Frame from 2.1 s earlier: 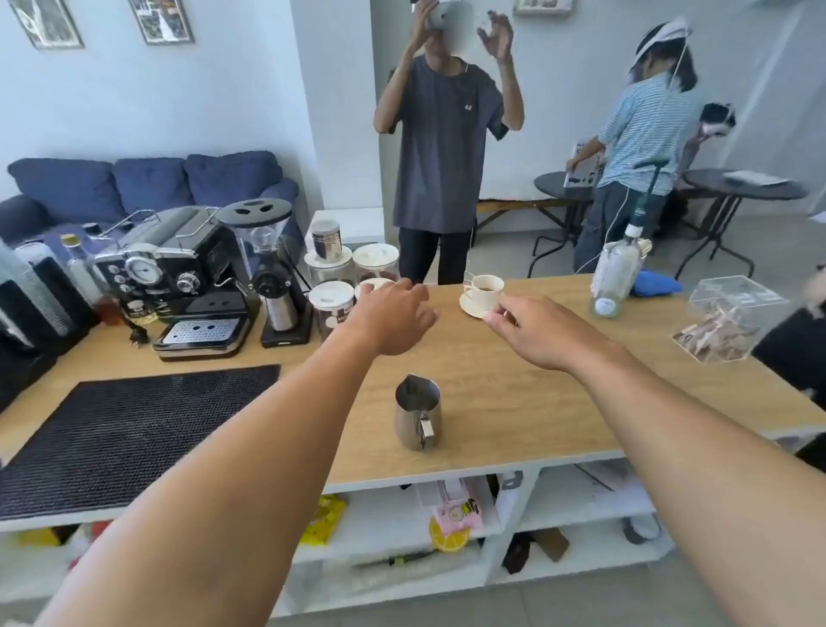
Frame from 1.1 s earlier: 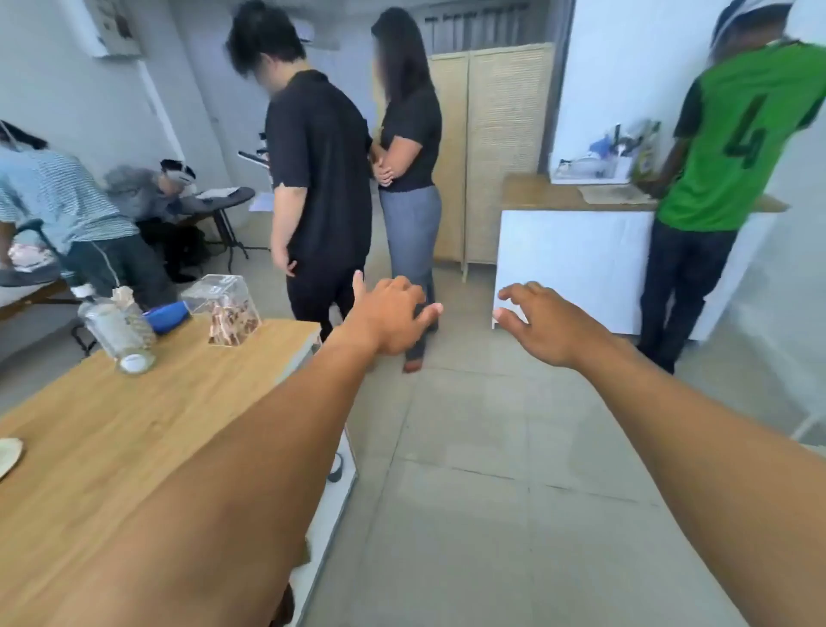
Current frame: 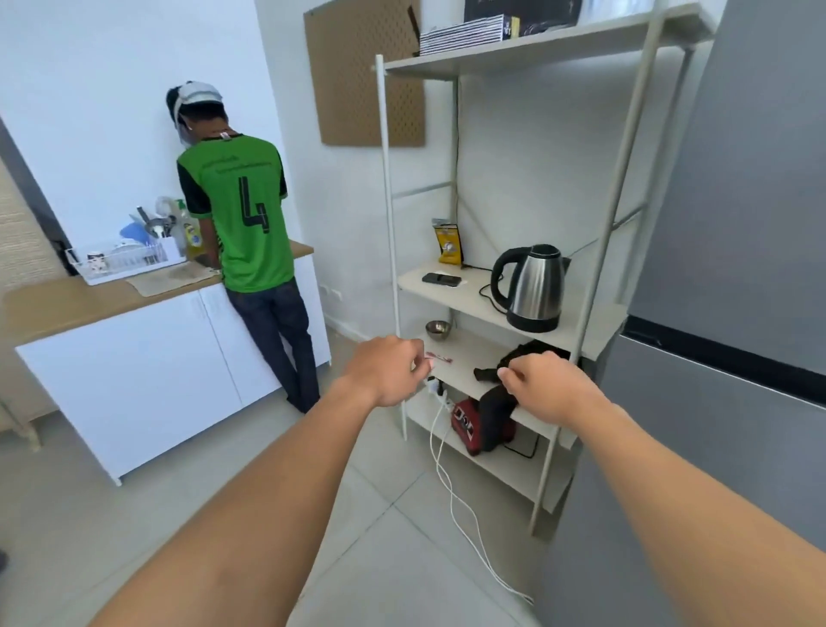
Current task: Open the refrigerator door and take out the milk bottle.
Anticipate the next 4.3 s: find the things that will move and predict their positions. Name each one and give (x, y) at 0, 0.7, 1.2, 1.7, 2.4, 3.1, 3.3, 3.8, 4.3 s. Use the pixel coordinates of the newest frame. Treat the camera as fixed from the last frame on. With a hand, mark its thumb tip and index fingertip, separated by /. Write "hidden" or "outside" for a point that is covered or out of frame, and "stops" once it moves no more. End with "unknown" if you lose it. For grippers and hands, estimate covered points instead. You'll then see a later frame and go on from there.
grey lower refrigerator door: (671, 517) (671, 517) (671, 517) (671, 517) (786, 452) (776, 462) (775, 465) (771, 519) (767, 601)
left hand: (429, 357)/(415, 365) (491, 343)/(483, 346) (622, 327)/(640, 299) (719, 286)/(768, 247) (725, 282)/(769, 244) (720, 285)/(767, 247) (720, 284)/(767, 245) (714, 291)/(765, 249) (668, 343)/(711, 312)
right hand: (504, 368)/(526, 397) (579, 382)/(581, 398) (684, 377)/(695, 357) (682, 369)/(696, 352) (685, 369)/(693, 369) (688, 365)/(693, 361) (689, 368)/(691, 362) (695, 412)/(691, 394) (696, 432)/(746, 440)

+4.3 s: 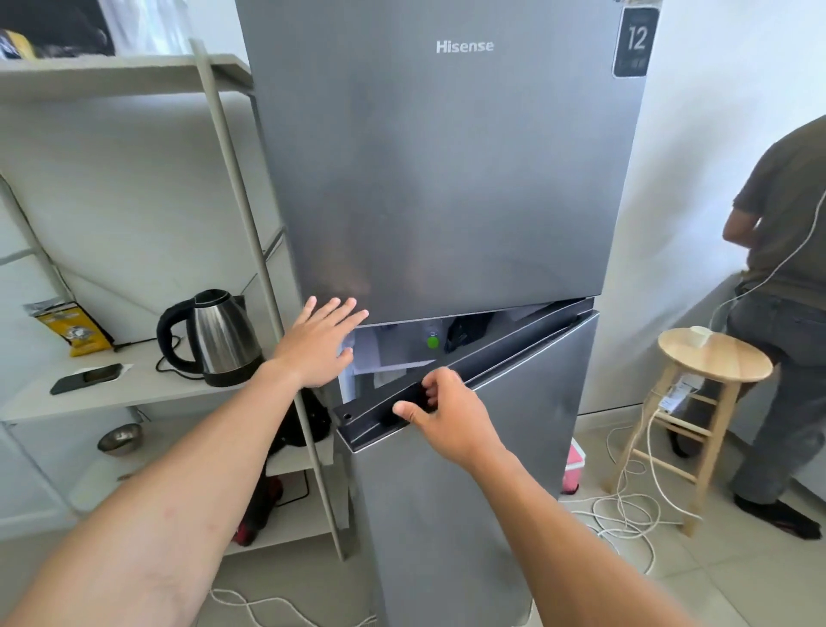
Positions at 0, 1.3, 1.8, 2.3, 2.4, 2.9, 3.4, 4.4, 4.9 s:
grey lower refrigerator door: (478, 498) (608, 552) (652, 550) (669, 552) (670, 554) (669, 548) (683, 537) stops
left hand: (348, 342)/(363, 305) (689, 591)/(646, 570) outside outside outside outside outside/(649, 607) (557, 620)/(559, 621) (541, 590)/(541, 585)
right hand: (395, 403)/(422, 387) (766, 543)/(742, 456) outside outside outside outside outside outside outside

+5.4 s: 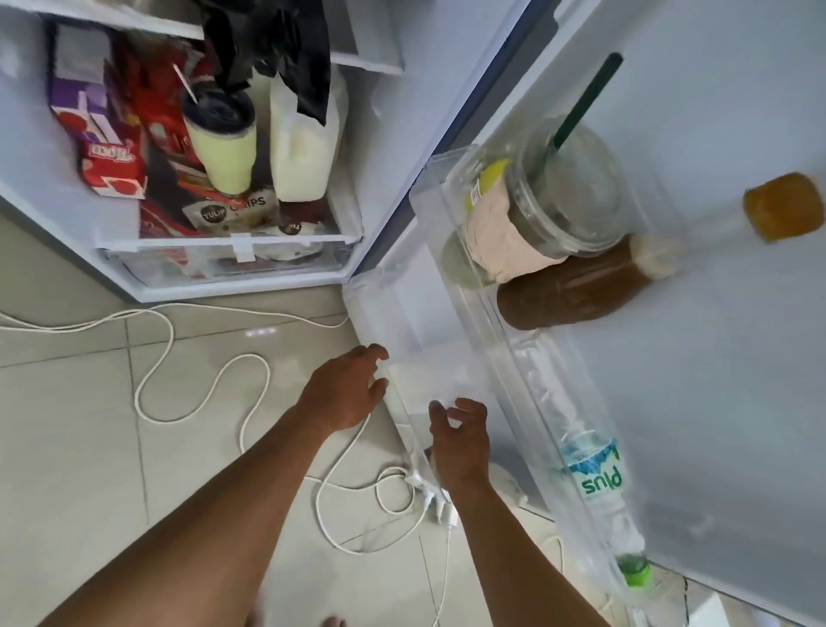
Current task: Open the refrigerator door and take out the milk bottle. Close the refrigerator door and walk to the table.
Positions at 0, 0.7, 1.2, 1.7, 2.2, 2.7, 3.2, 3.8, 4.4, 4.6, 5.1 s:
grey lower refrigerator door: (632, 323) (632, 323) (632, 323) (632, 323) (632, 323) (632, 323) (632, 323) (648, 370) (603, 414) (549, 443) (533, 413)
white plastic milk bottle: (432, 381) (430, 376) (403, 370) (263, 416) hidden hidden hidden hidden hidden hidden hidden
white bottle cap: hidden (454, 360) (423, 341) (286, 332) hidden hidden hidden hidden hidden hidden hidden
left hand: (383, 377)/(386, 354) (403, 374)/(408, 336) (392, 403)/(375, 351) (276, 494)/(207, 319) unknown
right hand: (428, 405)/(450, 406) (420, 404)/(429, 405) (417, 403)/(429, 380) (312, 446)/(308, 409) unknown

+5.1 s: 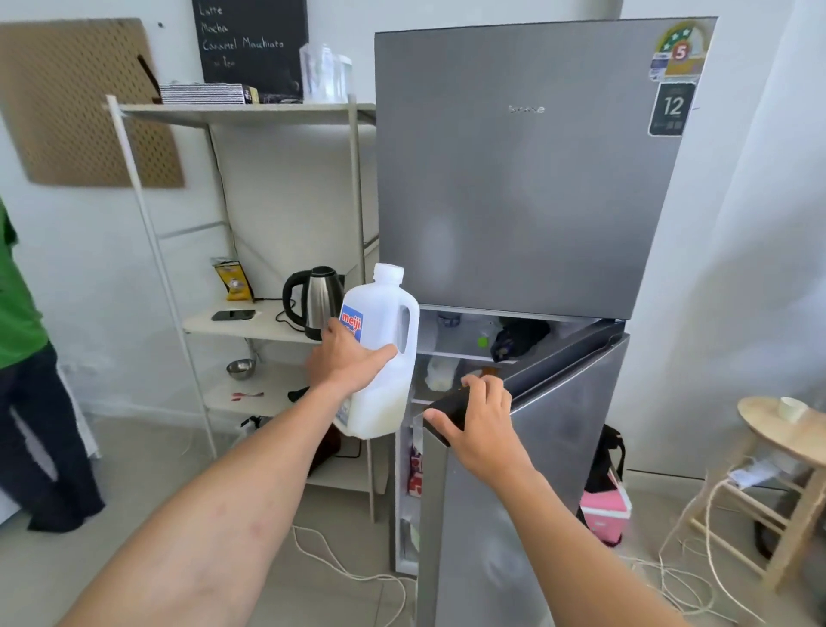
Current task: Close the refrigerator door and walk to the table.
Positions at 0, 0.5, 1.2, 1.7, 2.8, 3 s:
grey lower refrigerator door: (523, 491) (500, 449) (486, 423) (488, 410) (478, 407) (478, 407)
white plastic milk bottle: (377, 356) (340, 317) (341, 312) (344, 318) (314, 351) (299, 369)
white bottle cap: (388, 273) (348, 249) (349, 254) (351, 262) (313, 287) (291, 301)
left hand: (391, 348)/(346, 334) (353, 310)/(309, 298) (351, 305)/(315, 295) (351, 311)/(320, 302) (321, 343)/(286, 337) (308, 358)/(268, 356)
right hand: (430, 409)/(460, 385) (402, 369)/(408, 363) (384, 346)/(398, 323) (393, 335)/(404, 320) (338, 342)/(345, 347) (325, 357)/(332, 361)

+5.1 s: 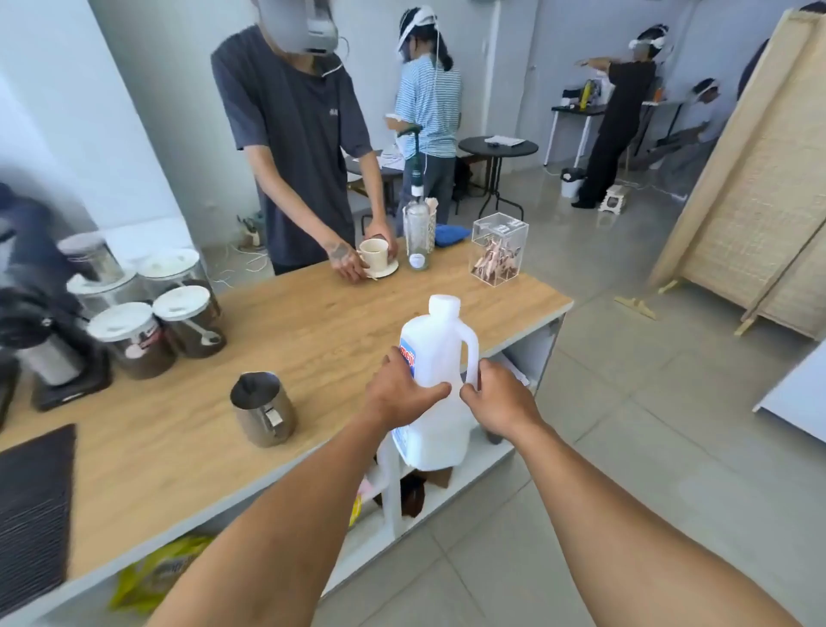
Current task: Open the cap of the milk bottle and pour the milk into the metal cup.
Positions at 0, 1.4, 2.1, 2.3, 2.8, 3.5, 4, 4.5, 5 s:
white plastic milk bottle: (435, 385) (324, 363) (245, 379) (236, 382) (247, 379) stops
white bottle cap: (444, 305) (313, 310) (225, 325) (213, 327) (208, 322) (208, 317) (212, 318) (262, 300) (306, 389)
left hand: (449, 384)/(408, 366) (337, 376)/(291, 351) (260, 391)/(211, 377) (251, 394)/(202, 379) (260, 387)/(212, 373) stops
right hand: (470, 383)/(476, 385) (352, 362)/(353, 355) (275, 377)/(281, 373) (262, 375)/(271, 374) (190, 329)/(225, 321) (199, 327)/(204, 309) (207, 335)/(198, 314) (255, 317)/(261, 286) (301, 395)/(309, 380)

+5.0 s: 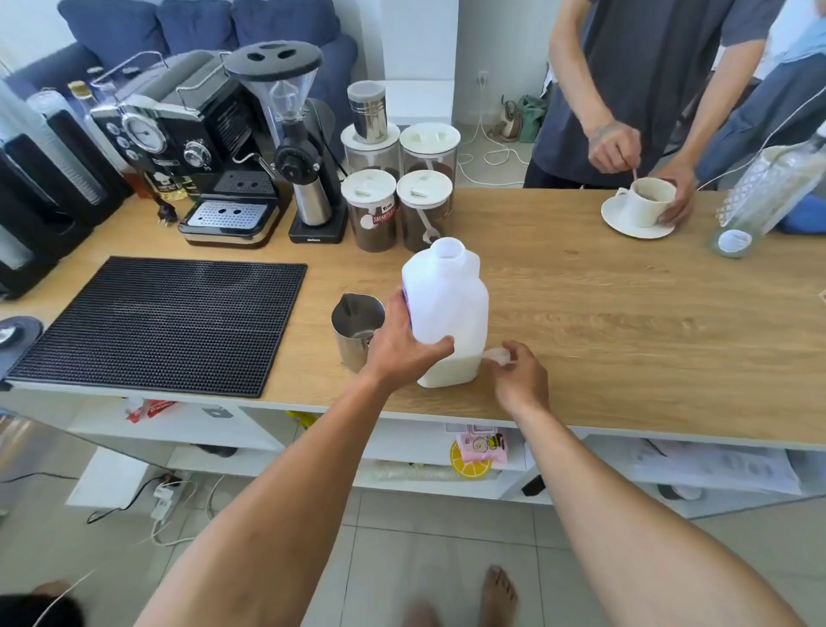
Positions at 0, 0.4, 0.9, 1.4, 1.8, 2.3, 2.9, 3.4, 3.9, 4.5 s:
white plastic milk bottle: (447, 317) (446, 317) (446, 319) (442, 321) (434, 324) (423, 365) (455, 375) (453, 365) (453, 351) (453, 349)
white bottle cap: (497, 356) (496, 377) (491, 382) stops
metal cup with handle: (357, 328) (357, 328) (357, 328) (359, 331) (359, 329) (352, 345) (358, 353) stops
left hand: (451, 339)/(416, 289) (450, 341)/(415, 288) (458, 341)/(416, 289) (379, 360)/(363, 375) (373, 354)/(391, 370) (341, 362)/(342, 392) (340, 367)/(329, 398) stops
right hand: (489, 358)/(503, 342) (490, 381)/(506, 359) (495, 304)/(481, 308) (462, 317)/(464, 324) (451, 315)/(450, 336) (418, 305)/(431, 338) (413, 323)/(450, 340) (409, 326)/(446, 337) (404, 324)/(438, 333) (402, 324)/(437, 333)

